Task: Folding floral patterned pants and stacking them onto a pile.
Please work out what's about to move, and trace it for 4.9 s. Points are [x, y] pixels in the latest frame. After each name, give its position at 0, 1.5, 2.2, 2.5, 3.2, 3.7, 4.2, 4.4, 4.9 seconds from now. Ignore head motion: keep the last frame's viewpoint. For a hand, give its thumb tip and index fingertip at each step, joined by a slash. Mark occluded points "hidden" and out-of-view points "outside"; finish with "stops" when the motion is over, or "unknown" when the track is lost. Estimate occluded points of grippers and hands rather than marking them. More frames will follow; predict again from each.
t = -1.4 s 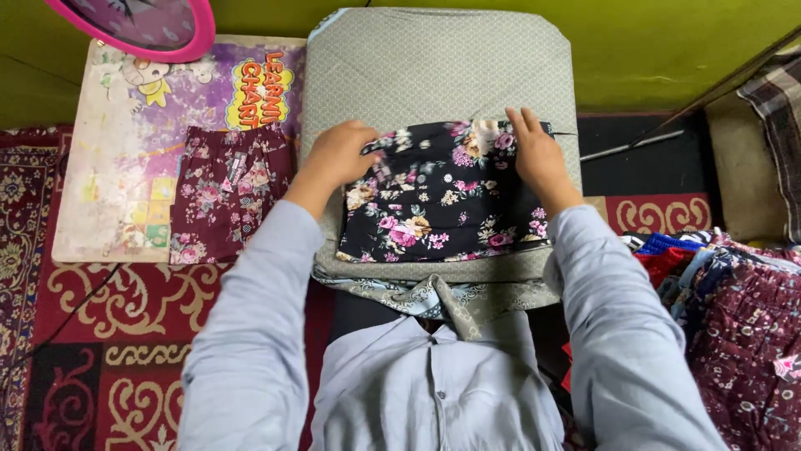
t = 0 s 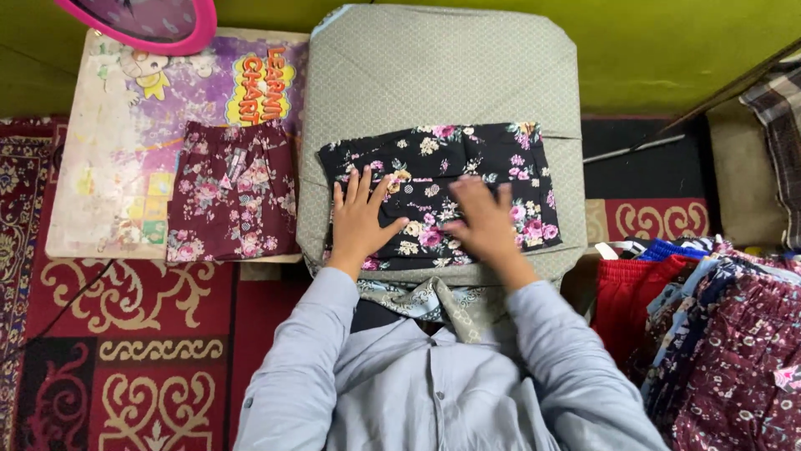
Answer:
left hand: [407, 222]/[388, 177] [389, 217]/[362, 174] [394, 210]/[354, 166] [391, 215]/[358, 168] [392, 216]/[362, 170] [389, 205]/[361, 169] [394, 216]/[357, 170] [408, 222]/[371, 169] [409, 233]/[381, 179]
right hand: [438, 228]/[452, 182] [516, 247]/[515, 243] [421, 217]/[419, 199] [489, 208]/[511, 179] [439, 199]/[462, 158] [439, 215]/[445, 198] [493, 212]/[502, 199] [582, 219]/[603, 211] [441, 244]/[448, 194]

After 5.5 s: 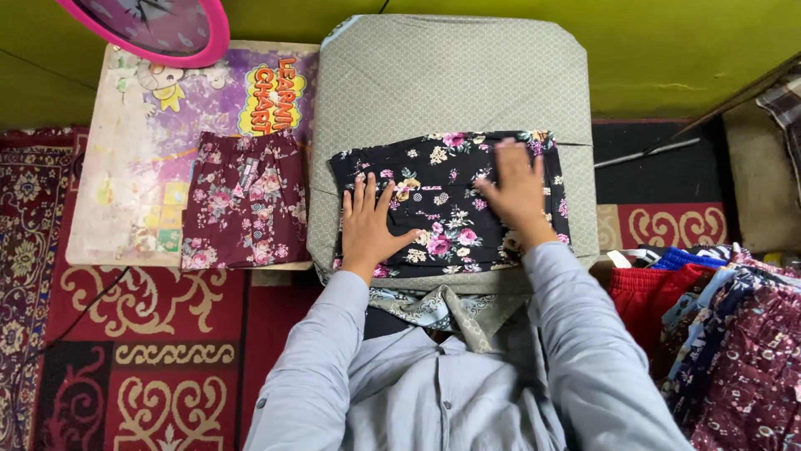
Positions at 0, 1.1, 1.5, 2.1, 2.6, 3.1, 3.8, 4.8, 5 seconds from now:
left hand: [419, 234]/[391, 181] [354, 230]/[360, 224] [323, 145]/[327, 126] [413, 233]/[393, 190] [412, 236]/[394, 191] [414, 235]/[393, 187] [403, 239]/[374, 187] [404, 230]/[382, 193] [403, 231]/[383, 193]
right hand: [472, 183]/[496, 143] [535, 252]/[525, 243] [620, 146]/[628, 129] [447, 236]/[468, 186] [408, 237]/[420, 176] [473, 251]/[483, 197] [527, 232]/[533, 229] [489, 201]/[521, 176] [440, 205]/[454, 163]

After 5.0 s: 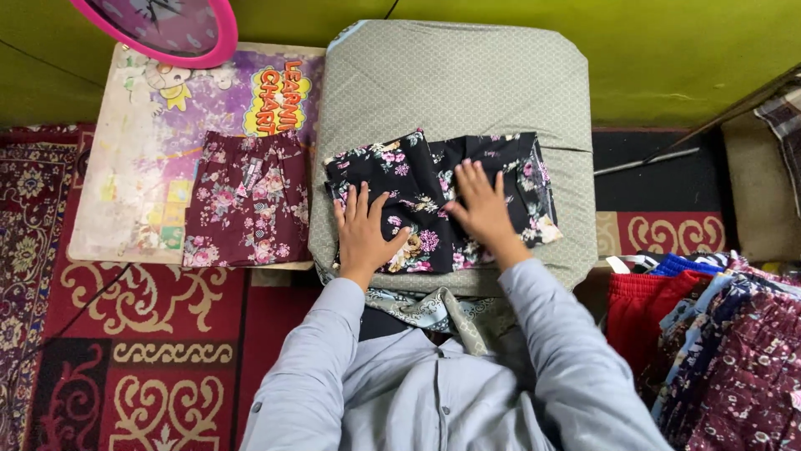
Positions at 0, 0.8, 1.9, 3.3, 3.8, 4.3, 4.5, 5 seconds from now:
black floral pants: [441, 202] [440, 202] [443, 204] [444, 203] [468, 200] [450, 207] stops
left hand: [405, 232]/[385, 194] [377, 219]/[356, 184] [415, 240]/[388, 192] [370, 260]/[367, 253] [349, 169]/[340, 166] [417, 227]/[401, 184] [414, 236]/[399, 194] [415, 240]/[400, 194]
right hand: [442, 207]/[456, 166] [371, 281]/[373, 229] [463, 237]/[487, 192] [479, 273]/[482, 234] [617, 187]/[628, 170] [416, 236]/[430, 193] [429, 250]/[444, 203] [415, 250]/[428, 191]

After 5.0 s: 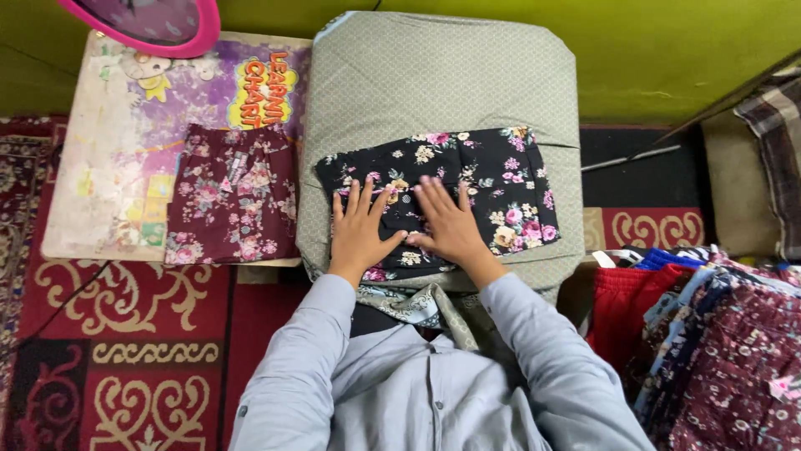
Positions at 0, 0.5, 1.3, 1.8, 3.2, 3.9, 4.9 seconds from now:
black floral pants: [438, 203] [438, 203] [437, 202] [436, 205] [436, 202] [436, 202] [420, 209]
left hand: [404, 235]/[388, 189] [404, 235]/[388, 189] [393, 230]/[367, 183] [396, 234]/[362, 180] [404, 239]/[387, 192] [403, 240]/[386, 193] [401, 232]/[370, 181]
right hand: [404, 245]/[417, 186] [476, 200]/[498, 159] [534, 243]/[537, 239] [409, 257]/[407, 240] [431, 246]/[452, 207] [448, 173]/[475, 140] [503, 199]/[503, 191]

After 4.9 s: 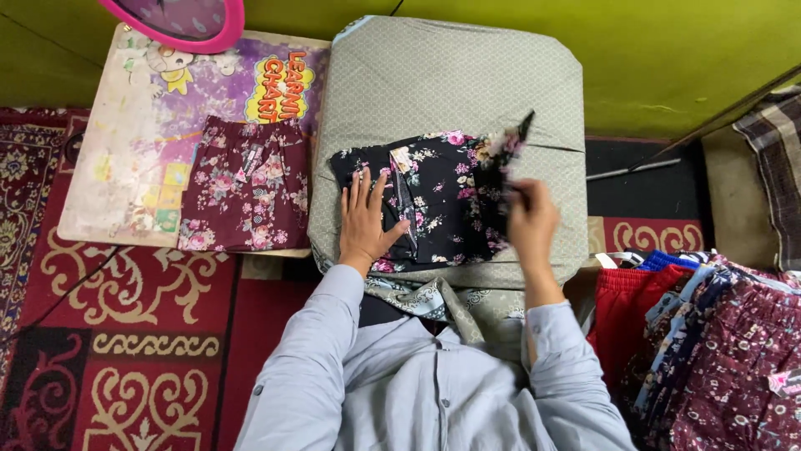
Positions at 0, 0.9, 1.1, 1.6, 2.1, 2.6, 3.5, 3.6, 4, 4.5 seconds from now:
black floral pants: [432, 202] [406, 200] [406, 200] [406, 200] [405, 202] [407, 206] [437, 181] [436, 197] stops
left hand: [413, 224]/[384, 172] [411, 228]/[400, 184] [411, 229]/[400, 185] [412, 229]/[401, 187] [413, 183]/[427, 146] [444, 144]/[448, 152] [377, 232]/[384, 231] [372, 257]/[381, 260] [421, 208]/[425, 188] [431, 203]/[418, 173]
right hand: [512, 195]/[513, 186] [424, 200]/[444, 164] [420, 199]/[440, 166] [425, 195]/[445, 165] [458, 215]/[471, 188] [456, 221]/[464, 209] [488, 228]/[485, 221] [485, 253]/[480, 246] [453, 203]/[470, 170] [433, 188]/[458, 158]

